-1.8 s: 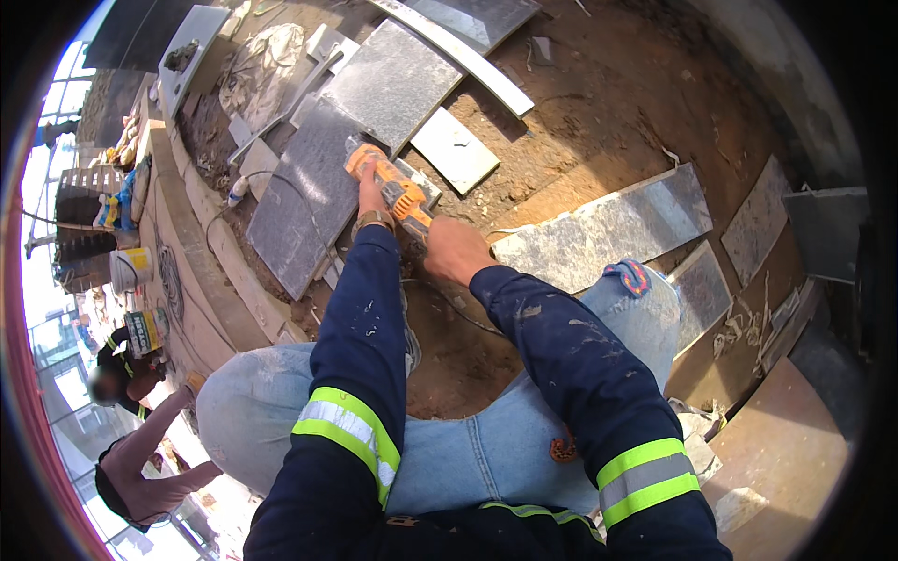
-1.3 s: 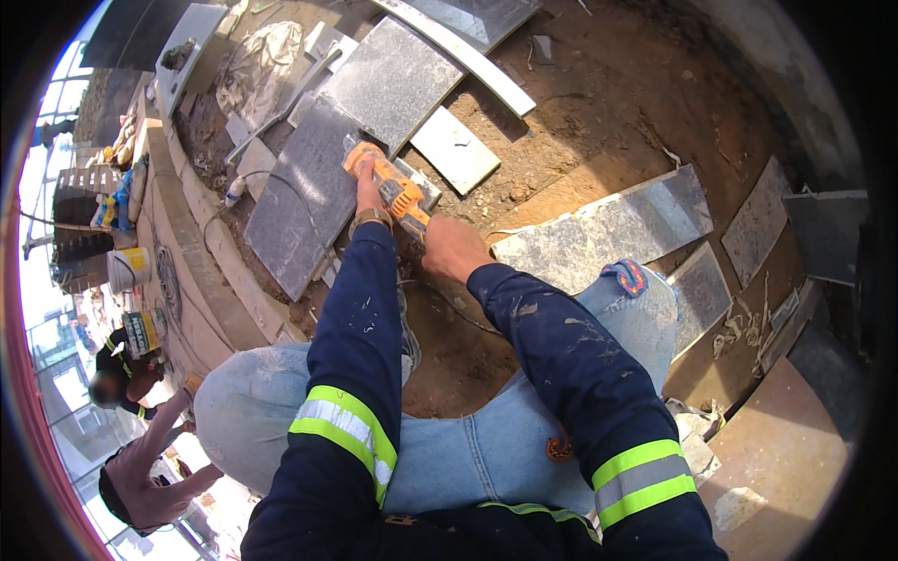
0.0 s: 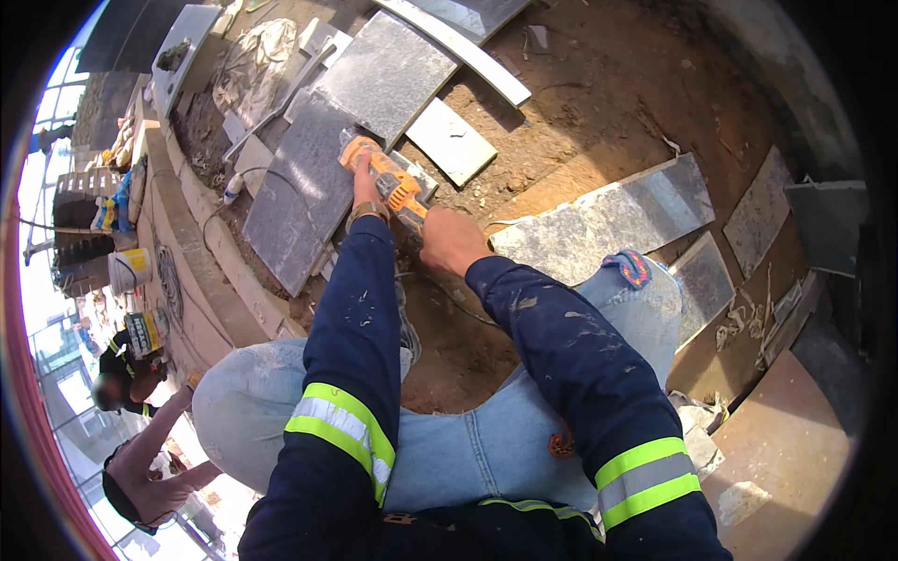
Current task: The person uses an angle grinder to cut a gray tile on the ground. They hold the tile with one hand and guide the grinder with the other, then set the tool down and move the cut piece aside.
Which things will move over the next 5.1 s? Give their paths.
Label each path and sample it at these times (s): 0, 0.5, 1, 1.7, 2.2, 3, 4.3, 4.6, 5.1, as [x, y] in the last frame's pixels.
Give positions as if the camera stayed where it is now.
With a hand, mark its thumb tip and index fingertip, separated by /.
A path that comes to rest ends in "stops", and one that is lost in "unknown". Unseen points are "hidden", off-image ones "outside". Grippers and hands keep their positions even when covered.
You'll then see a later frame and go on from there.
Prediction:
orange angle grinder: [393, 184] [395, 185] [394, 184] [397, 183] [398, 187] [403, 189] stops
right hand: [433, 249]/[441, 232] [436, 251]/[443, 236] [434, 249]/[440, 234] [438, 245]/[444, 229] [443, 245]/[448, 231] [448, 251]/[453, 232] [454, 258]/[456, 240] stops

